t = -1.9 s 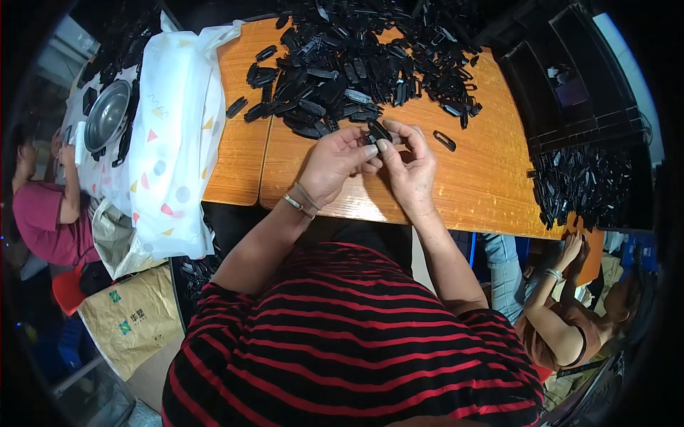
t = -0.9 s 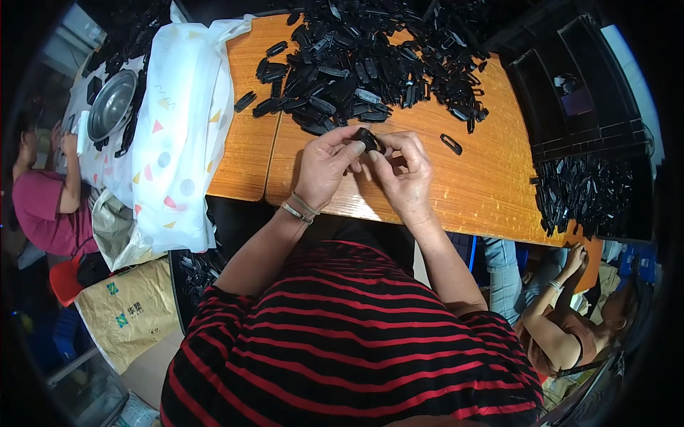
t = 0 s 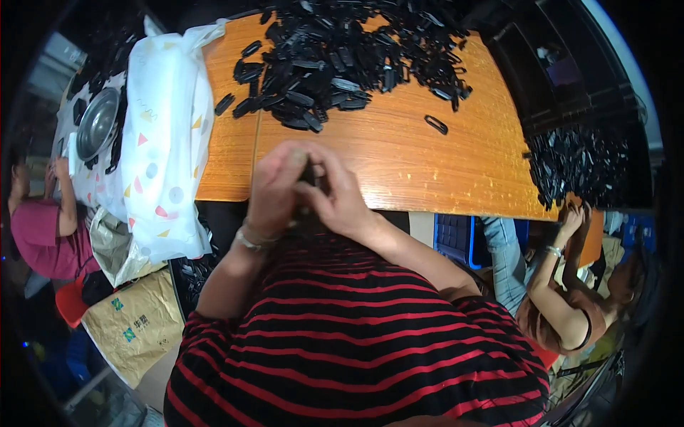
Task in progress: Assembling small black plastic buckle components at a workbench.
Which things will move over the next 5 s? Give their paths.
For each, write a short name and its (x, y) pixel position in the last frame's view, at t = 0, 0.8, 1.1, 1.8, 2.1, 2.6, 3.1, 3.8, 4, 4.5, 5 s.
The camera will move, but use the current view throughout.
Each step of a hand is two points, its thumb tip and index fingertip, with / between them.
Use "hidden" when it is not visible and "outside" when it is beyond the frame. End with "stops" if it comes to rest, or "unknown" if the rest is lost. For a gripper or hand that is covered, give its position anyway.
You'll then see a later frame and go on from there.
black plastic buckle frame: (436, 124) (424, 132) (417, 131) (298, 130) (295, 131) (295, 133) (291, 149) hidden hidden hidden hidden
left hand: (300, 150)/(316, 162) (281, 124)/(285, 109) (275, 128)/(279, 113) (277, 136)/(280, 117) (292, 140)/(296, 126) (282, 142)/(287, 126) (291, 152)/(294, 133) (229, 198)/(243, 213) (208, 232)/(208, 235) (248, 183)/(245, 186) (289, 152)/(282, 148)
right hand: (300, 186)/(303, 143) (432, 138)/(438, 130) (427, 136)/(433, 130) (311, 141)/(314, 131) (305, 146)/(308, 135) (309, 145)/(309, 130) (303, 156)/(305, 141) (277, 211)/(275, 190) (371, 131)/(375, 121) (435, 96)/(441, 89) (388, 124)/(393, 115)

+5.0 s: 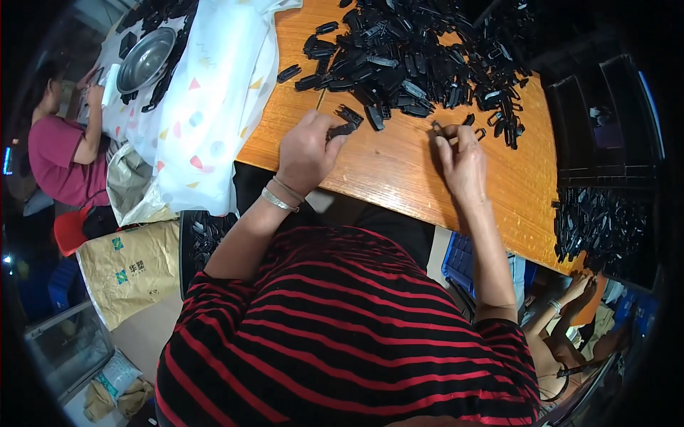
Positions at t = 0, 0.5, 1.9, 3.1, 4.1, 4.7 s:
black plastic buckle body: (340, 131) (362, 134) (329, 170) hidden hidden hidden
black plastic buckle frame: (440, 131) (374, 128) (333, 173) hidden hidden hidden
black plastic buckle body: (349, 115) (349, 115) (349, 115) (362, 113) (371, 129) (374, 131)
black plastic buckle frame: (479, 135) (479, 135) (479, 135) (437, 123) (382, 135) (385, 139)
left hand: (341, 138)/(335, 133) (356, 140)/(358, 120) (325, 146)/(338, 162) (360, 124)/(362, 110) (368, 135)/(375, 118) (369, 137)/(377, 121)
right hand: (441, 137)/(448, 130) (376, 143)/(381, 134) (321, 178)/(333, 152) (443, 132)/(449, 127) (382, 147)/(388, 134) (384, 151)/(391, 136)

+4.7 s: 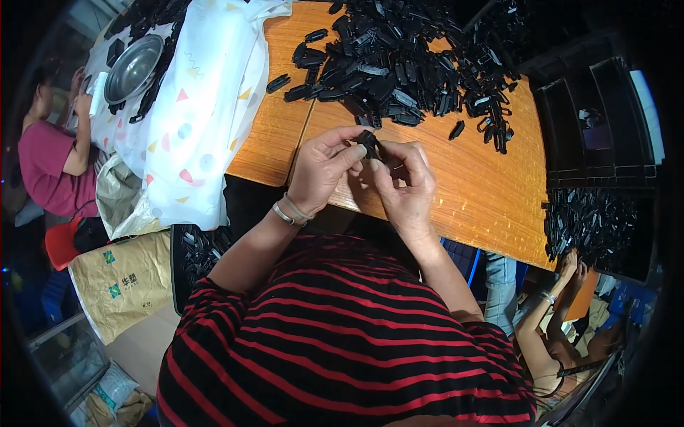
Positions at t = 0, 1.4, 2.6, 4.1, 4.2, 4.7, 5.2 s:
black plastic buckle body: (367, 128) (367, 128) (383, 138) hidden hidden hidden hidden
black plastic buckle frame: (456, 130) (460, 132) (406, 144) hidden hidden hidden hidden
left hand: (361, 148)/(368, 131) (233, 235)/(227, 234) (375, 143)/(381, 128) (269, 190)/(274, 206) (239, 201)/(243, 216) (216, 186)/(217, 188) (238, 250)/(233, 248)
right hand: (376, 161)/(383, 147) (460, 135)/(460, 123) (396, 154)/(401, 143) (388, 172)/(387, 157) (453, 141)/(455, 135) (473, 119)/(486, 114) (446, 146)/(449, 136)

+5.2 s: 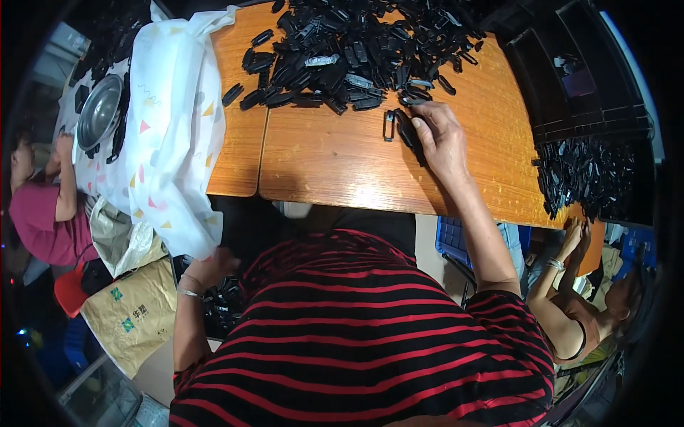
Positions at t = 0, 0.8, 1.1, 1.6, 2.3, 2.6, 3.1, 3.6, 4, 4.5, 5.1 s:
black plastic buckle body: hidden (285, 108) (286, 125) (296, 118) (315, 132) (315, 135) (310, 158) hidden hidden hidden hidden
black plastic buckle frame: (389, 126) hidden hidden (349, 139) (330, 130) (329, 137) (316, 162) hidden hidden hidden hidden
black plastic buckle body: hidden hidden hidden hidden (316, 114) (316, 114) (316, 114) (316, 114) (316, 114) (317, 110) (323, 127)
black plastic buckle frame: hidden hidden hidden hidden hidden hidden hidden hidden hidden (352, 166) (358, 142)
black plastic buckle frame: hidden (435, 150) (435, 150) (435, 150) (435, 150) (435, 150) (435, 150) (435, 150) (396, 137) (431, 147) (431, 147)
left hand: (234, 263)/(230, 262) (276, 112)/(276, 99) (274, 120)/(277, 112) (298, 123)/(284, 121) (312, 139)/(314, 124) (312, 143)/(312, 125) (303, 148)/(318, 146) (248, 198)/(260, 216) (223, 256)/(216, 258) (320, 118)/(309, 105) (320, 131)/(323, 120)
right hand: (415, 119)/(416, 109) (371, 161)/(368, 149) (359, 150)/(355, 132) (352, 148)/(362, 136) (332, 143)/(336, 127) (330, 147)/(334, 134) (309, 175)/(319, 144) (357, 182)/(356, 166) (430, 165)/(416, 151) (358, 168)/(352, 158) (358, 155)/(358, 140)

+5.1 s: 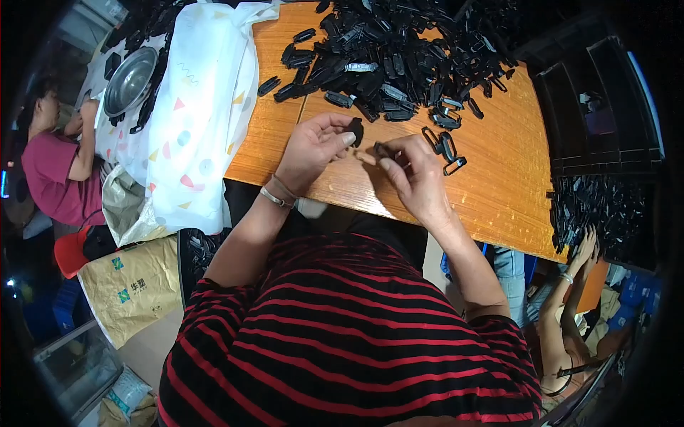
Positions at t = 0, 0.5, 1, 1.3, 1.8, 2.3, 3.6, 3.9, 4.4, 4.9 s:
black plastic buckle body: (354, 131) (361, 136) (355, 151) (352, 173) hidden hidden hidden hidden hidden hidden
black plastic buckle frame: (385, 152) (375, 139) (365, 156) (354, 178) hidden hidden hidden hidden hidden hidden
black plastic buckle frame: (418, 154) (418, 154) (418, 154) (418, 154) (411, 155) (395, 162) (345, 133) (355, 129) (349, 146) (336, 173)
black plastic buckle body: (284, 93) (284, 93) (284, 93) (284, 93) (284, 93) (284, 92) (337, 127) (339, 127) (341, 140) (331, 167)
left hand: (350, 135)/(353, 125) (356, 143)/(360, 129) (356, 155)/(361, 143) (348, 154)/(357, 166) (232, 234)/(226, 237) (283, 101)/(278, 90) (337, 137)/(344, 123) (337, 136)/(338, 119) (340, 150)/(342, 132) (323, 146)/(338, 160)
right hand: (382, 164)/(385, 149) (372, 148)/(376, 134) (360, 163)/(373, 143) (337, 182)/(348, 151) (411, 167)/(411, 147) (395, 166)/(394, 148) (349, 146)/(354, 129) (356, 144)/(361, 125) (347, 156)/(356, 141) (319, 179)/(331, 145)

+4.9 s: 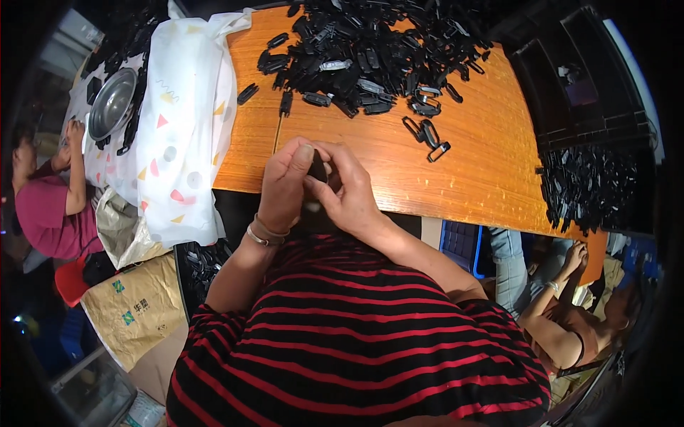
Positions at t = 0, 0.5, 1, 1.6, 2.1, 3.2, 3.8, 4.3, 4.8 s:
black plastic buckle frame: (413, 128) (416, 130) (384, 142) (329, 116) (332, 123) (328, 159) hidden hidden hidden
black plastic buckle body: (286, 102) (286, 102) (286, 102) (320, 128) (314, 128) (321, 154) hidden hidden hidden
black plastic buckle frame: (438, 152) (438, 152) (438, 152) (438, 152) (438, 152) (438, 152) (440, 151) (394, 154) (377, 156)
black plastic buckle body: (247, 94) (247, 94) (247, 94) (247, 94) (247, 94) (247, 94) (247, 94) (248, 93) (242, 114)
left hand: (307, 146)/(323, 159) (242, 217)/(238, 213) (292, 104)/(278, 97) (322, 139)/(321, 120) (312, 133)/(315, 121) (319, 150)/(329, 144) (232, 239)/(227, 232) (250, 102)/(250, 93) (247, 118)/(241, 108)
right hand: (306, 179)/(314, 144) (417, 141)/(423, 124) (388, 148)/(393, 136) (329, 126)/(335, 114) (337, 135)/(339, 119) (320, 172)/(326, 139) (433, 164)/(428, 151) (401, 158)/(399, 150) (374, 167)/(377, 147)

